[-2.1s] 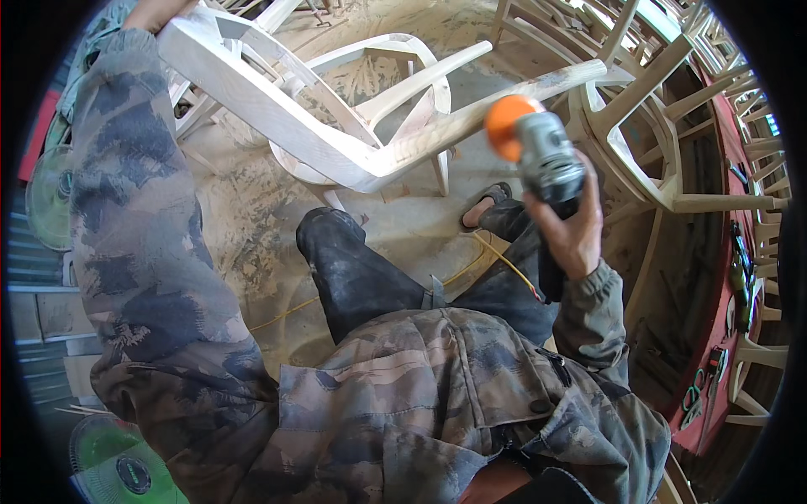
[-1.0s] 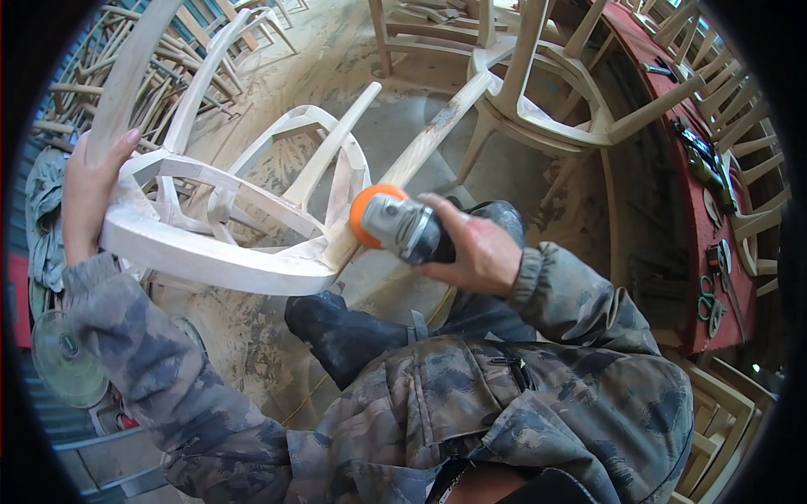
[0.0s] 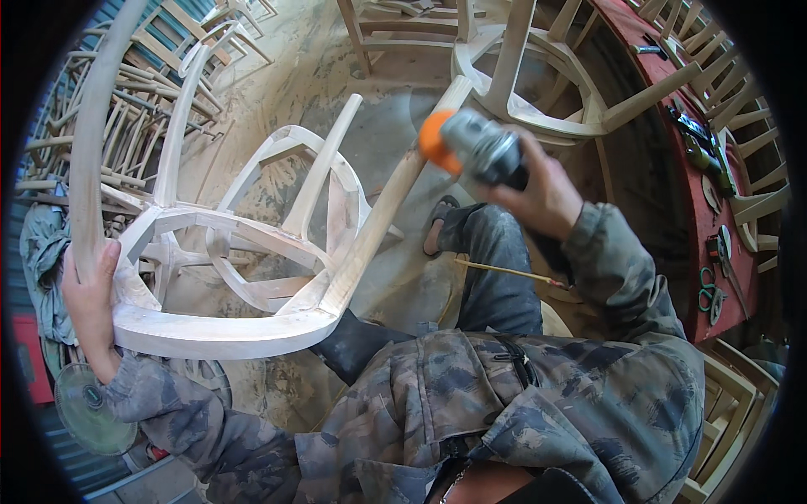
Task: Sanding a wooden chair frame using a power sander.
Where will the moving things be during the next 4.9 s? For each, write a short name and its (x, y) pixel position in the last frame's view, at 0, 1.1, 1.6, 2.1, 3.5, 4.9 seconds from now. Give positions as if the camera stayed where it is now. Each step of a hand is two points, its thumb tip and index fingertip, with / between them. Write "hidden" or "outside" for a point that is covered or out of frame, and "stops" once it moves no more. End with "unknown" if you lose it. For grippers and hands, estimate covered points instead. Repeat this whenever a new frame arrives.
pale wooden chair frame: (221, 277) (225, 278) (226, 283) (228, 291) (220, 287) (175, 297)
power sander with orange disc: (485, 151) (496, 138) (436, 233) (473, 160) (545, 159) (545, 210)
left hand: (108, 244)/(96, 241) (110, 238)/(109, 230) unknown
right hand: (486, 195)/(498, 137) (504, 176)/(509, 124) (456, 279)/(453, 213) (481, 196)/(493, 149) (542, 173)/(546, 158) (545, 233)/(547, 218)

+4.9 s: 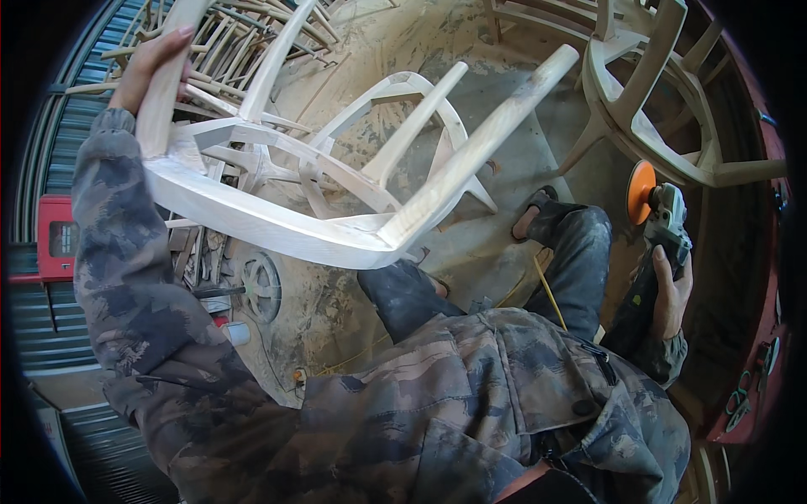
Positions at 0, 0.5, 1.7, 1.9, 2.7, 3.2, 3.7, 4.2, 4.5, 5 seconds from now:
pale wooden chair frame: (271, 189) (290, 185) (370, 168) (363, 159) (425, 121) (390, 118) (375, 128) (342, 145) (321, 158) (336, 145)
power sander with orange disc: (663, 227) (658, 221) (460, 204) (453, 212) (565, 153) (538, 157) (475, 199) (489, 180) (494, 174) (481, 193)
left hand: (187, 31)/(190, 49) (245, 89)/(232, 75) (438, 142)/(402, 69) (441, 150)/(409, 75) (431, 146)/(428, 56) (388, 167)/(360, 76) (360, 169)/(320, 97) (298, 139)/(266, 98) (258, 129)/(237, 98) (297, 126)/(272, 91)
right hand: (658, 249)/(661, 235) (653, 245)/(656, 230) (457, 228)/(480, 190) (442, 235)/(464, 193) (555, 164)/(579, 159) (533, 175)/(556, 158) (473, 227)/(495, 190) (484, 212)/(511, 177) (491, 207)/(518, 168) (482, 224)/(505, 181)

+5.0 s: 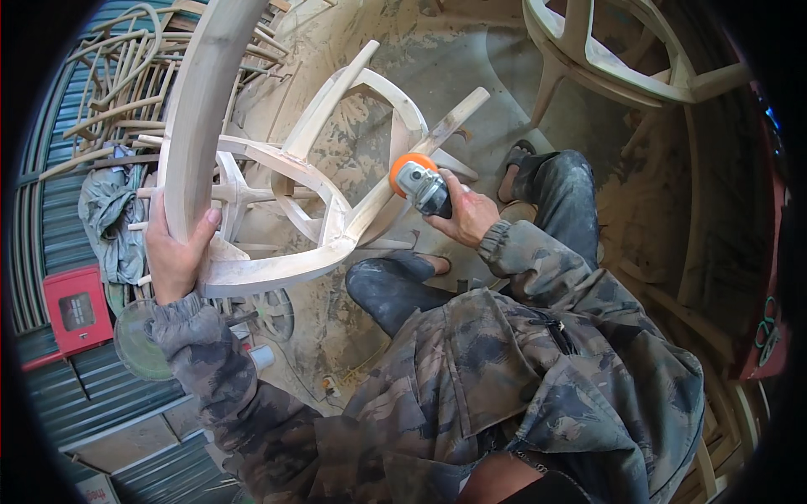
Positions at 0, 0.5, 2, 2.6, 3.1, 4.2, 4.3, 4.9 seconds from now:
pale wooden chair frame: (252, 208) (259, 254) (271, 332) (267, 337) (271, 334) (273, 331) (269, 332) (270, 317)
power sander with orange disc: (424, 188) (524, 131) (397, 198) (389, 200) (422, 173) (401, 216) (403, 217) (419, 180)
left hand: (211, 209)/(184, 184) (291, 179)/(237, 145) (273, 359)/(268, 308) (276, 360)/(270, 306) (284, 367)/(274, 314) (276, 363)/(268, 314) stops
right hand: (433, 219)/(446, 168) (515, 149)/(529, 133) (402, 223)/(409, 170) (393, 223)/(401, 176) (426, 200)/(436, 149) (408, 242)/(415, 192) (411, 243)/(419, 192) (418, 207)/(431, 159)

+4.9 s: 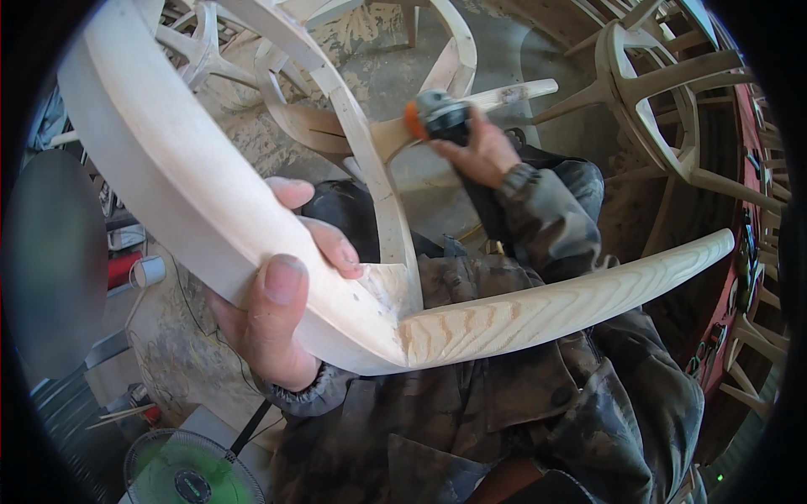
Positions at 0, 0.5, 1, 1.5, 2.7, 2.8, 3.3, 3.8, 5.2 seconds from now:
pale wooden chair frame: (271, 183) (285, 158) (289, 142) (278, 121) (242, 112) (251, 104) (245, 101) (257, 85) (252, 79)
power sander with orange disc: (443, 120) (493, 108) (456, 127) (514, 105) (432, 154) (425, 158) (534, 113) (418, 140) (462, 128)
left hand: (271, 276)/(252, 179) (231, 296)/(221, 197) (204, 268)/(213, 190) (197, 260)/(184, 175) (121, 76)/(177, 54) (120, 63)/(176, 46) (146, 4)/(196, 13) outside outside
right hand: (433, 145)/(461, 108) (486, 130)/(514, 103) (456, 158)/(478, 114) (507, 128)/(532, 107) (449, 144)/(472, 114) (421, 168)/(442, 125) (518, 127)/(538, 114) (413, 175)/(441, 131) (455, 156)/(485, 128)

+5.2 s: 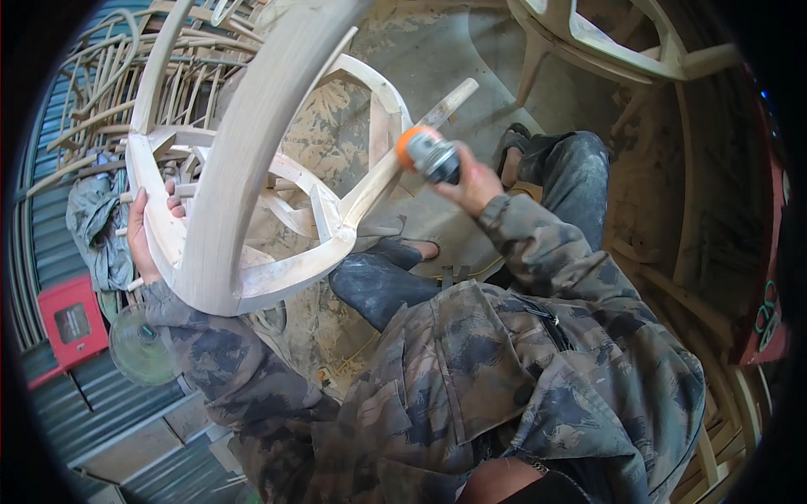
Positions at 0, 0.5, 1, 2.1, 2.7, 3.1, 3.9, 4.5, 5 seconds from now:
pale wooden chair frame: (240, 214) (242, 266) (237, 265) (218, 230) (226, 217) (238, 218) (244, 242) (233, 244) (230, 241)
power sander with orange disc: (432, 156) (532, 96) (506, 94) (520, 122) (525, 131) (609, 90) (410, 195) (428, 198) (473, 146)
left hand: (142, 189)/(173, 180) (185, 304)/(215, 264) (119, 286)/(164, 207) (183, 279)/(191, 201) (163, 277)/(167, 211) (176, 232)/(181, 181) (172, 254)/(202, 188) (168, 263)/(200, 190) (157, 254)/(189, 191)
right hand: (437, 184)/(456, 143) (513, 114)/(526, 103) (496, 111)/(515, 98) (513, 127)/(509, 122) (526, 130)/(534, 128) (595, 111)/(596, 102) (416, 234)/(432, 161) (440, 241)/(451, 168) (469, 188)/(500, 128)

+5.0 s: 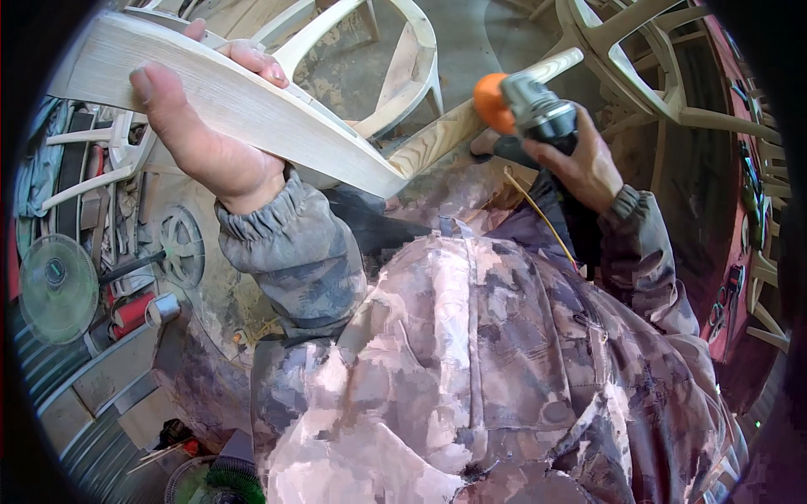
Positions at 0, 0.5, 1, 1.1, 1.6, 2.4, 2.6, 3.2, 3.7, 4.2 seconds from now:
power sander with orange disc: (536, 113) (452, 147) (549, 97) (570, 89) (470, 156) (477, 158) (485, 155) (540, 114) (515, 113) (514, 125)
left hand: (139, 77)/(212, 25) (119, 83)/(188, 33) (128, 72)/(202, 23) (124, 74)/(201, 24) (117, 75)/(195, 26) (108, 80)/(184, 32) (106, 78)/(184, 30) (101, 88)/(175, 39) (96, 96)/(169, 43) (155, 75)/(226, 25)
right hand: (529, 148)/(557, 109) (471, 193)/(483, 120) (549, 131)/(579, 97) (556, 118)/(584, 94) (484, 199)/(503, 130) (491, 206)/(510, 135) (495, 209)/(513, 136) (533, 152)/(561, 105) (519, 155)/(548, 104) (517, 162)/(543, 119)

